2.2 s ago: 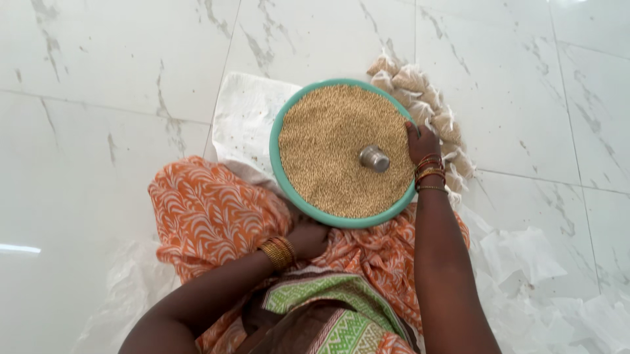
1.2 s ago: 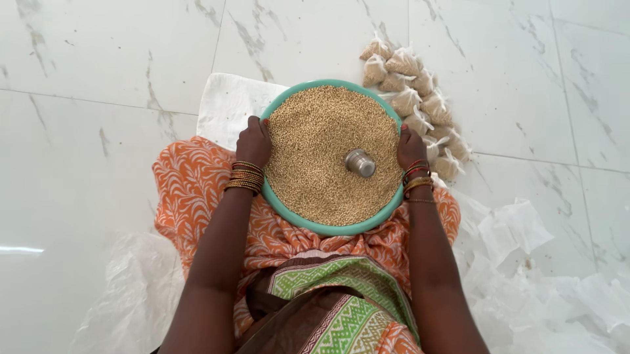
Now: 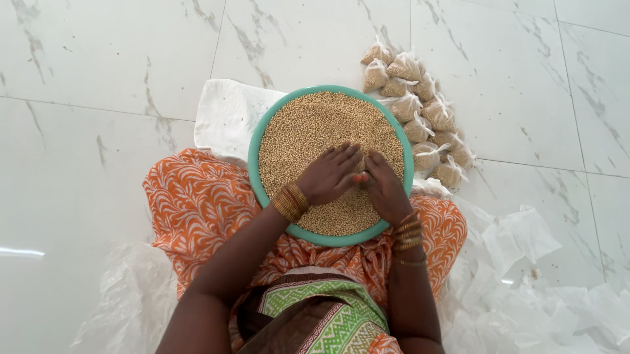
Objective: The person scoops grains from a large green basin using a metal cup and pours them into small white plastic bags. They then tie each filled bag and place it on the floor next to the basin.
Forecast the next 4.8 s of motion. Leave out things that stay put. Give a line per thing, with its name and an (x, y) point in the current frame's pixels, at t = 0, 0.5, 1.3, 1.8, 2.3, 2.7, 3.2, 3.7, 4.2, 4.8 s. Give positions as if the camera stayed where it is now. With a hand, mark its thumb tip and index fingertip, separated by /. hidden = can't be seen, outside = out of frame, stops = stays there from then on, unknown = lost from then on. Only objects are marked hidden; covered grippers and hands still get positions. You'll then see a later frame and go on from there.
small metal cup: (362, 173) (361, 180) (342, 189) (335, 178) stops
small white plastic bag: hidden hidden hidden hidden hidden hidden hidden (491, 261) (354, 227) (329, 220)
left hand: (358, 175)/(360, 150) (326, 153)/(306, 120) (321, 172)/(309, 143) (325, 174)/(314, 143) (337, 135)/(339, 110) (327, 176)/(326, 147) (331, 212)/(295, 169) (327, 201)/(299, 159) (352, 227)/(339, 175) (327, 204)/(321, 188)
right hand: (364, 176)/(367, 156) (355, 184)/(360, 163) (342, 197)/(348, 165) (345, 169)/(356, 153) (344, 135)/(345, 114) (384, 184)/(385, 164) (452, 271)/(463, 261) (509, 264)/(512, 255) (374, 211)/(380, 194) (338, 236)/(356, 194)

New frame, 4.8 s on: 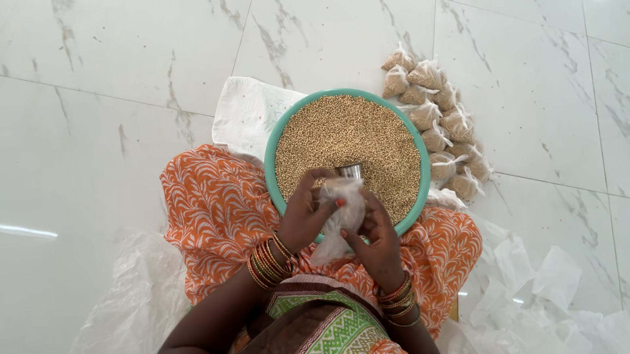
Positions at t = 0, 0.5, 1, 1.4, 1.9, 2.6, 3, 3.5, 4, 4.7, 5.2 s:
small metal cup: (350, 174) (350, 174) (350, 174) (350, 174) (349, 174) (349, 188) (353, 190) (358, 193) stops
small white plastic bag: (339, 216) (335, 261) (340, 236) (315, 228) (314, 219) (316, 216) (316, 217) (316, 206) stops
left hand: (337, 200)/(332, 184) (328, 219)/(325, 215) (332, 231)/(313, 232) (311, 221)/(303, 221) (296, 214)/(309, 205) (299, 212)/(310, 205) (300, 210)/(310, 203) (301, 199)/(308, 197) (306, 196)/(310, 199) stops
right hand: (347, 233)/(367, 192) (340, 268)/(334, 238) (359, 230)/(362, 230) (323, 256)/(332, 251) (338, 192)/(350, 144) (340, 196)/(344, 176) (340, 217)/(351, 184) (350, 217)/(371, 178) (332, 226)/(352, 181) (340, 225)/(350, 184) (340, 232)/(347, 190)

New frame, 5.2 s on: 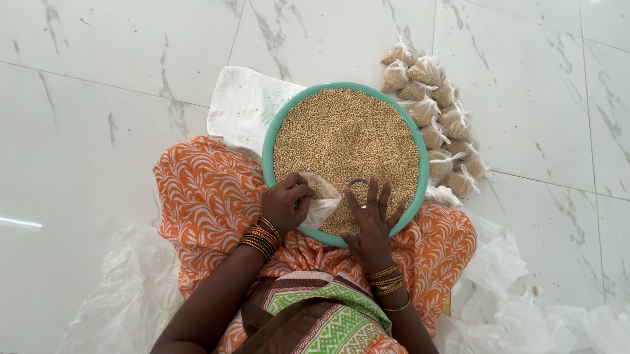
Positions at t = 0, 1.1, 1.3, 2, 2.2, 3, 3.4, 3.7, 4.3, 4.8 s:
small metal cup: (359, 193) (359, 193) (359, 193) (359, 193) (359, 193) (378, 194) (375, 196) (381, 198) (386, 197) (380, 195)
small white plastic bag: (320, 201) (319, 200) (320, 202) (322, 193) (318, 203) (333, 186) (342, 191) stops
left hand: (307, 194)/(311, 198) (306, 193)/(310, 196) (304, 197)/(310, 193) (318, 219)/(324, 214) (299, 208)/(308, 195) (310, 200)/(319, 165) (322, 204)/(330, 170) (324, 204)/(332, 168) (320, 205)/(329, 168) (319, 206)/(326, 168)
right hand: (340, 231)/(348, 190) (335, 235)/(345, 191) (342, 229)/(344, 194) (339, 207)/(338, 186) (337, 215)/(336, 219) (363, 204)/(391, 181) (365, 212)/(397, 186) (363, 211)/(392, 181) (365, 210)/(390, 175) (359, 207)/(381, 173)

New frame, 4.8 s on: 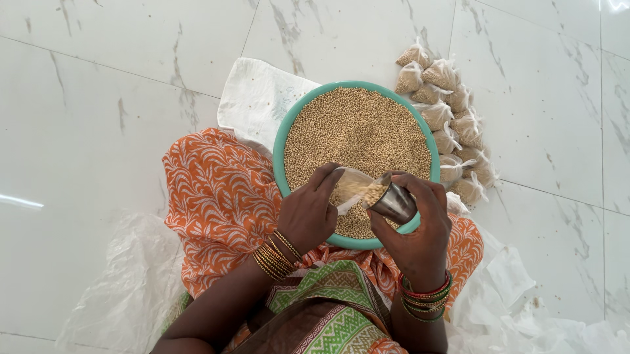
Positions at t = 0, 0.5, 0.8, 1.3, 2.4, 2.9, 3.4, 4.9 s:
small metal cup: (393, 201) (384, 200) (372, 197) (343, 194) (370, 172) (375, 167) stops
small white plastic bag: (350, 191) (350, 189) (346, 189) (331, 185) (338, 191) stops
left hand: (327, 206)/(337, 168) (326, 205)/(336, 168) (326, 205)/(336, 169) (326, 204)/(333, 168) (317, 197)/(326, 174) (320, 196)/(323, 173) (295, 167)/(296, 153) (305, 172)/(306, 166)
right hand: (370, 211)/(396, 178) (365, 211)/(385, 177) (356, 209)/(370, 174) (336, 208)/(345, 171) (359, 170)/(376, 167) (368, 182)/(381, 177) (348, 193)/(376, 156) (362, 203)/(376, 170)

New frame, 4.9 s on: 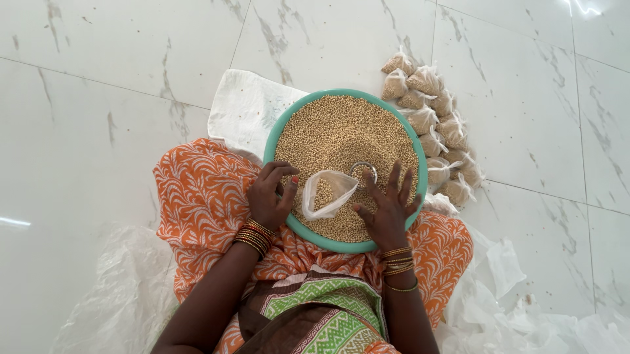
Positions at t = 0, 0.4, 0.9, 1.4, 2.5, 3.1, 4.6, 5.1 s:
small metal cup: (363, 175) (363, 175) (363, 175) (363, 177) (375, 196) (374, 195) (387, 183) (387, 183)
left hand: (294, 178)/(295, 172) (296, 179)/(296, 175) (296, 179)/(297, 176) (296, 177)/(297, 177) (297, 180)/(294, 184) (310, 195)/(302, 196) (312, 198)/(304, 201) (306, 192)/(299, 186)
right hand: (351, 206)/(364, 174) (346, 200)/(360, 167) (354, 201)/(365, 168) (348, 190)/(371, 161) (356, 208)/(378, 181) (354, 210)/(375, 178) (348, 212)/(341, 189) (367, 201)/(363, 197)

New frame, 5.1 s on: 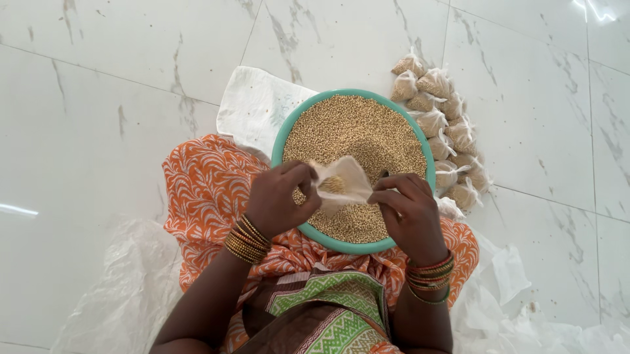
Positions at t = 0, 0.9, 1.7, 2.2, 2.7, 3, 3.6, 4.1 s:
small white plastic bag: (342, 184) (338, 185) (346, 187) (349, 214) (351, 226) (359, 211) (359, 201) (356, 188)
left hand: (315, 190)/(308, 184) (316, 156)/(321, 157) (335, 164)/(331, 178) (366, 187)/(356, 194) (358, 202)/(345, 200) (365, 197)/(355, 198) (355, 189)/(360, 182) (355, 196)/(359, 195)
right hand: (377, 201)/(373, 197) (365, 203)/(373, 202) (377, 180)/(376, 178) (365, 205)/(365, 202) (369, 191)/(369, 191) (374, 185)/(370, 184) (361, 195)/(377, 166) (364, 186)/(373, 188)

